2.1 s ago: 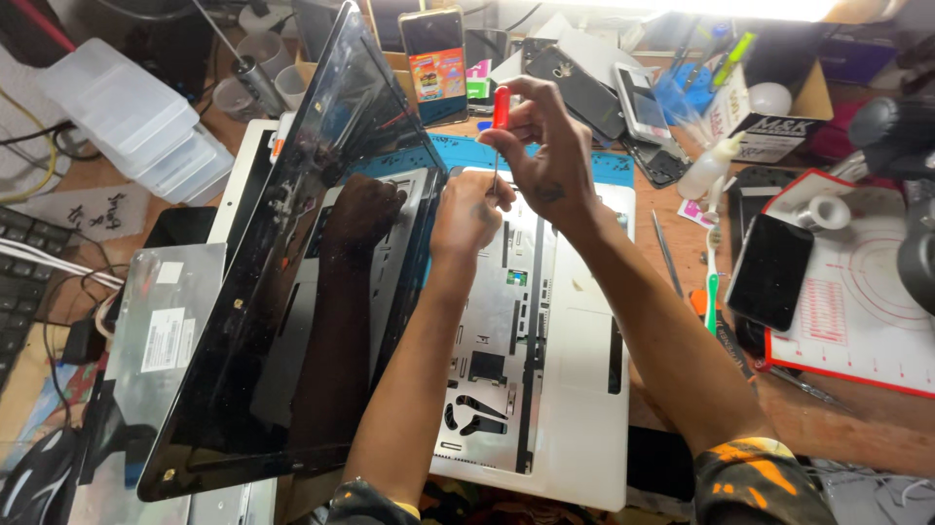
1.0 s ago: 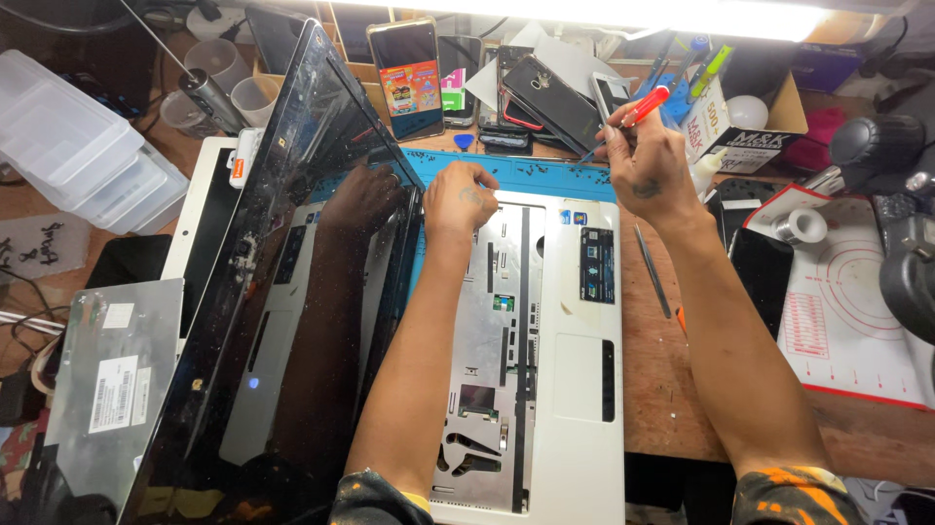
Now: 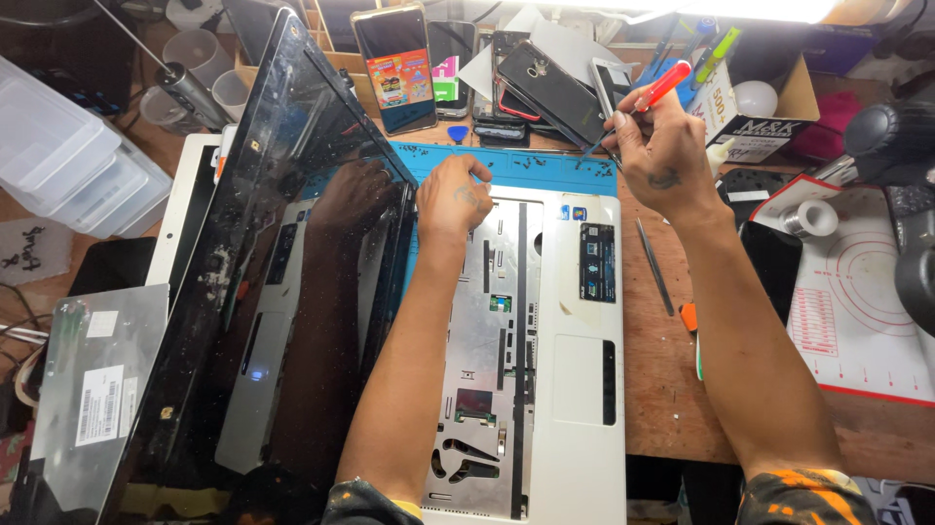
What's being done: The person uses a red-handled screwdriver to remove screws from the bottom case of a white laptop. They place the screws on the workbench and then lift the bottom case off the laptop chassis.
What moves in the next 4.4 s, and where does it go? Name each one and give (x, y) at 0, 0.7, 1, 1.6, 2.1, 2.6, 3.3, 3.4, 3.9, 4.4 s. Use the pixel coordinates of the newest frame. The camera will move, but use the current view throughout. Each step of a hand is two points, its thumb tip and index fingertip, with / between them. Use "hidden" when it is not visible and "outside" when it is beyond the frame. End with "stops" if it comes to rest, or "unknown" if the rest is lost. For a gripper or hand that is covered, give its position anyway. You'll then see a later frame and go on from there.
red-handled screwdriver: (643, 104) (647, 99) (657, 96) (672, 90) (650, 97) (523, 121) (508, 132) (507, 132) (503, 137) (520, 124)
left hand: (483, 189)/(483, 181) (482, 189)/(483, 181) (519, 169)/(516, 161) (570, 169)/(565, 161) (547, 171)/(544, 164) (465, 200)/(484, 187) (466, 217)/(488, 202) (465, 220)/(488, 203) (457, 208)/(482, 197) (473, 211)/(480, 196)
right hand: (622, 115)/(624, 110) (623, 109)/(624, 106) (634, 104)/(634, 101) (648, 92)/(652, 92) (610, 108)/(618, 107) (505, 141)/(515, 130) (492, 149)/(505, 144) (493, 152)/(504, 147) (492, 154)/(498, 147) (502, 142)/(511, 136)

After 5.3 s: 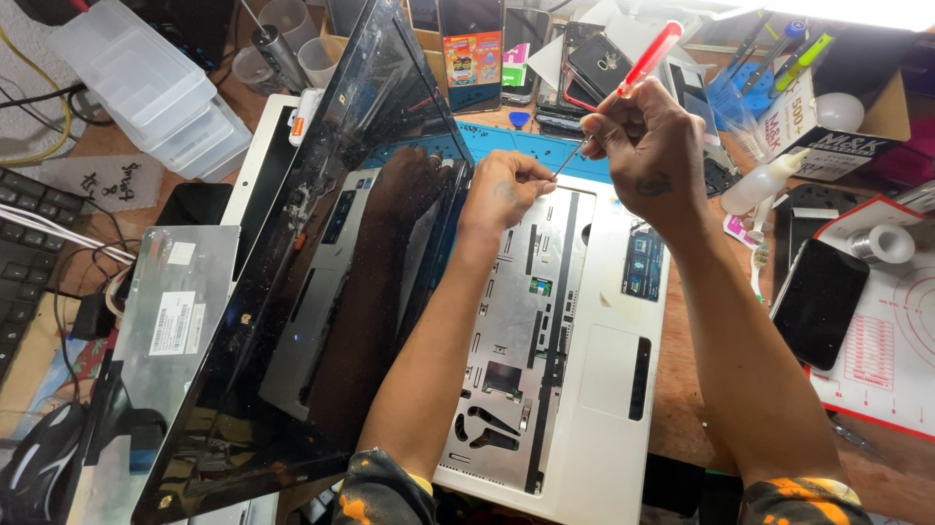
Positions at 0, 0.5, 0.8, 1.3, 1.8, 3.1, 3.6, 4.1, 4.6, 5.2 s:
red-handled screwdriver: (621, 95) (591, 112) (577, 118) (576, 120) (588, 115) (590, 109) (597, 102) (598, 98) (610, 89) (630, 86)
left hand: (552, 187)/(548, 178) (549, 194)/(542, 183) (535, 191)/(545, 186) (528, 195)/(546, 187) (522, 186)/(542, 179) (526, 190)/(541, 183) (545, 196)/(541, 182) (549, 193)/(543, 184) (556, 175)/(550, 170) (553, 164)/(553, 158)
right hand: (595, 111)/(608, 113) (572, 132)/(586, 129) (564, 138)/(580, 136) (563, 142)/(576, 138) (572, 138)/(580, 133) (568, 133)/(579, 132) (573, 127)/(585, 124) (579, 124)/(588, 122) (583, 113)/(595, 113) (608, 100)/(622, 100)

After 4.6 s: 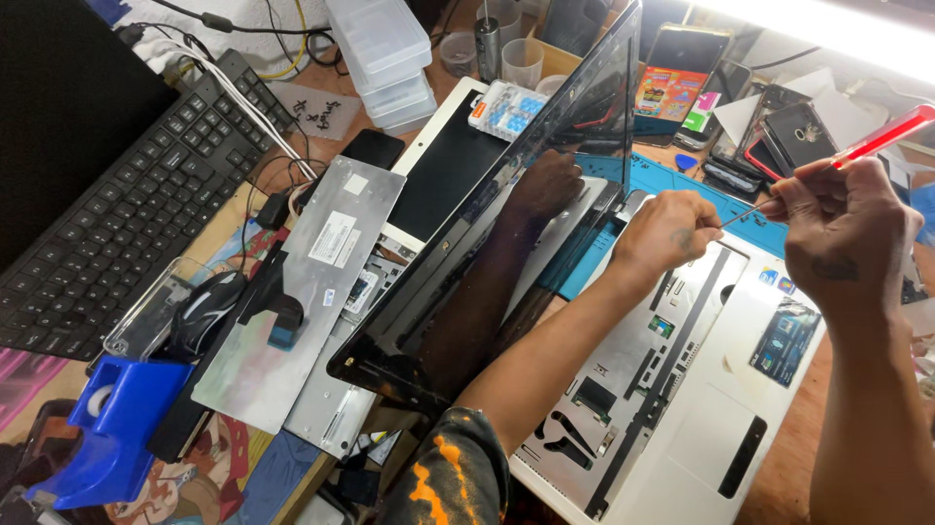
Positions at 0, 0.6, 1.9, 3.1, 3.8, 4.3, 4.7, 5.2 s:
red-handled screwdriver: (833, 165) (851, 169) (848, 164) (764, 192) (775, 189) (821, 189) stops
left hand: (720, 235)/(714, 228) (724, 222)/(723, 217) (725, 224)/(714, 222) (704, 242)/(702, 238) (695, 239)/(695, 238) (706, 240)/(707, 233) stops
right hand: (792, 180)/(805, 183) (818, 176)/(834, 180) (802, 179)/(820, 178) (740, 208)/(763, 205) (761, 203)/(763, 193) (800, 193)/(801, 190) (789, 196)/(792, 194) (791, 197)/(796, 194)

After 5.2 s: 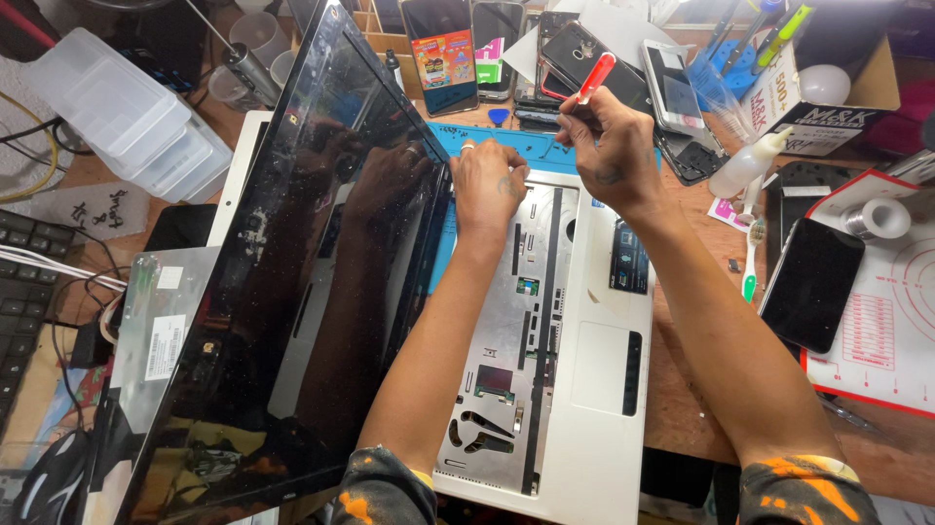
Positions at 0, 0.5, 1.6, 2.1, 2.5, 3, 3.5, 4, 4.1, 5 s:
red-handled screwdriver: (581, 99) (591, 88) (583, 79) (542, 104) (542, 108) (538, 109) (535, 114) (538, 116) (530, 104) (545, 125)
left hand: (526, 172)/(521, 168) (523, 168)/(516, 158) (534, 164)/(526, 154) (503, 185)/(524, 175) (507, 196)/(521, 181) (505, 194)/(521, 186) (508, 186)/(521, 178) (536, 172)/(526, 166) (533, 169)/(524, 159) (542, 166)/(538, 152)
right hand: (564, 114)/(566, 109) (568, 102)/(571, 99) (557, 102)/(565, 99) (527, 129)/(537, 125) (526, 133)/(535, 128) (524, 135)/(534, 130) (524, 140)/(527, 130) (513, 143)/(540, 139) (515, 145)/(522, 123) (524, 144)/(543, 144)

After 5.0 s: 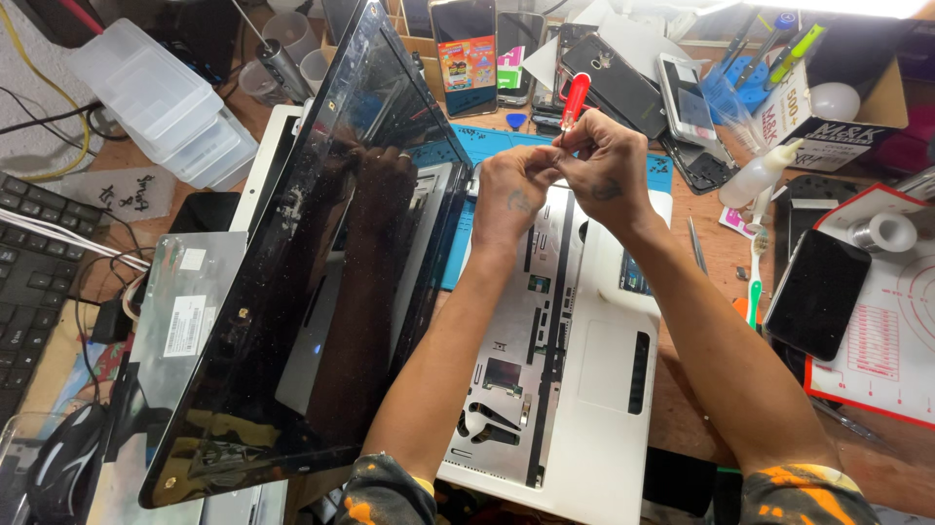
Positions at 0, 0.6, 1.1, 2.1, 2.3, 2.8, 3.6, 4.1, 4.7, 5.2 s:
red-handled screwdriver: (565, 128) (560, 126) (561, 130) (716, 133) (692, 135) (715, 134) (720, 158) (674, 179) (577, 167) (568, 176)
left hand: (560, 167)/(557, 154) (555, 165)/(553, 166) (549, 159)/(552, 163) (532, 177)/(537, 172) (531, 177)/(539, 171) (530, 186)/(533, 171) (582, 192)/(579, 191) (569, 224)/(566, 218) (516, 246)/(534, 233) (516, 243)/(536, 234)
right hand: (544, 146)/(563, 147) (560, 104)/(562, 69) (547, 135)/(559, 107) (691, 134)/(698, 132) (670, 136)/(678, 136) (686, 134)/(696, 133) (672, 164)/(689, 157) (630, 192)/(636, 186) (569, 196)/(566, 191) (557, 200)/(558, 196)

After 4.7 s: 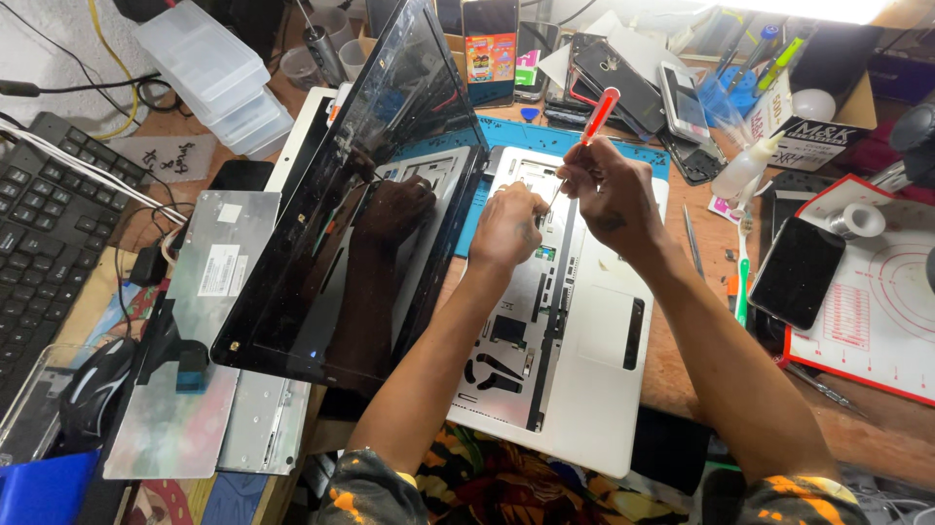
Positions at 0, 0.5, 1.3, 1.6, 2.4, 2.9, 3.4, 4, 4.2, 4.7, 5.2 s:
red-handled screwdriver: (584, 143) (577, 150) (564, 152) (570, 147) (594, 131) (587, 130) (567, 145) (567, 147) (568, 150) (558, 151) (560, 154)
left hand: (528, 224)/(544, 213) (528, 219)/(546, 213) (531, 216)/(545, 212) (530, 211)/(543, 210) (550, 213)/(544, 210) (549, 209)/(545, 205) (523, 220)/(544, 208) (524, 219)/(543, 212) (527, 213)/(544, 208) (546, 204)/(549, 195) (556, 196)/(556, 190)
right hand: (577, 167)/(574, 163) (567, 170)/(567, 167) (568, 173)/(553, 170) (565, 168)/(559, 170) (579, 155)/(573, 154) (569, 158)/(569, 157) (555, 170)/(556, 166) (555, 172)/(555, 171) (561, 176)/(552, 170) (550, 176)/(551, 174) (548, 178)/(548, 167)

